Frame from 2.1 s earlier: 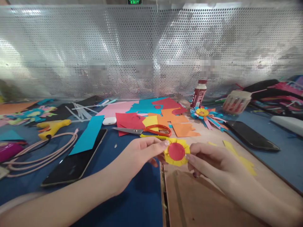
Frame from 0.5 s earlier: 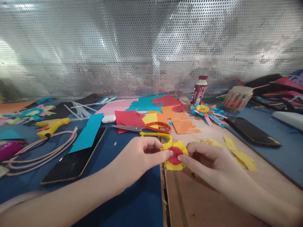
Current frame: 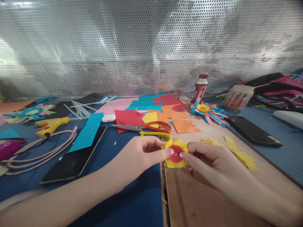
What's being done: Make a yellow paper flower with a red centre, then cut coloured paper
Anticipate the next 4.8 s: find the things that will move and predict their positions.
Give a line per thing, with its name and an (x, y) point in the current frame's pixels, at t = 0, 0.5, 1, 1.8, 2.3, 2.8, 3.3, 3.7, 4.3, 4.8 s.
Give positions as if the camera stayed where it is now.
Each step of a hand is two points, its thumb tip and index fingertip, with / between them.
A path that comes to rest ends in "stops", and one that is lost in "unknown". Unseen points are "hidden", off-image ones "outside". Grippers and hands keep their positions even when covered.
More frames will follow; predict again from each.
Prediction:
yellow paper flower with red centre: (175, 154) (175, 152) (177, 153) (174, 158) (172, 156) (172, 159) (173, 161) (176, 165) (174, 170) (173, 168)
left hand: (175, 150)/(168, 157) (173, 148)/(165, 156) (166, 134)/(172, 155) (172, 150)/(169, 147) (172, 151)/(169, 145) (170, 149)/(171, 158) (171, 156)/(173, 163) (172, 154)/(177, 170) (174, 160)/(171, 170) (172, 158)/(171, 167)
right hand: (181, 155)/(184, 170) (177, 154)/(186, 169) (191, 158)/(192, 169) (182, 150)/(171, 153) (180, 155)/(174, 155) (179, 155)/(175, 161) (180, 153)/(175, 154) (178, 155)/(173, 157) (176, 159)/(178, 167) (176, 160)/(178, 165)

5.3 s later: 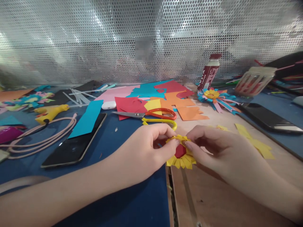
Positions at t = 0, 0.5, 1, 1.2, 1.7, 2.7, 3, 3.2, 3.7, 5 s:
yellow paper flower with red centre: (180, 152) (180, 156) (180, 159) (177, 154) (177, 151) (175, 153) (175, 155) (177, 159) (181, 159) (186, 115)
left hand: (180, 142)/(182, 152) (184, 145)/(180, 152) (185, 148)/(177, 158) (181, 143)/(175, 154) (179, 139)/(172, 150) (179, 135)/(172, 145) (179, 139)/(170, 148) (178, 140)/(170, 152) (183, 140)/(173, 153) (184, 110)/(176, 119)
right hand: (185, 144)/(185, 150) (182, 149)/(188, 159) (182, 153)/(187, 163) (183, 150)/(185, 160) (181, 150)/(186, 159) (184, 146)/(187, 157) (183, 151)/(186, 161) (181, 150)/(182, 160) (181, 150)/(184, 161) (182, 123)/(175, 123)

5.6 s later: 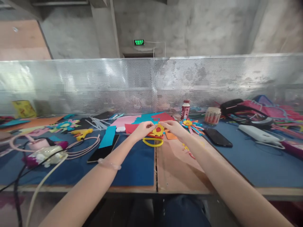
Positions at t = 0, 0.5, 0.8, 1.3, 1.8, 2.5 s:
left hand: (158, 126)/(155, 130) (159, 129)/(158, 129) (158, 127)/(157, 126) (159, 128)/(159, 124) (158, 129)/(158, 129) (160, 129)/(158, 128)

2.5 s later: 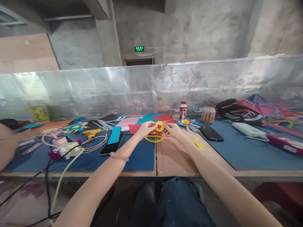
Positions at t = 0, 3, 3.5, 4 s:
yellow paper flower with red centre: (160, 127) (164, 131) (149, 137) (149, 137)
right hand: (163, 125)/(163, 130) (168, 129)/(166, 131) (150, 135)/(153, 136) (151, 135)/(153, 133)

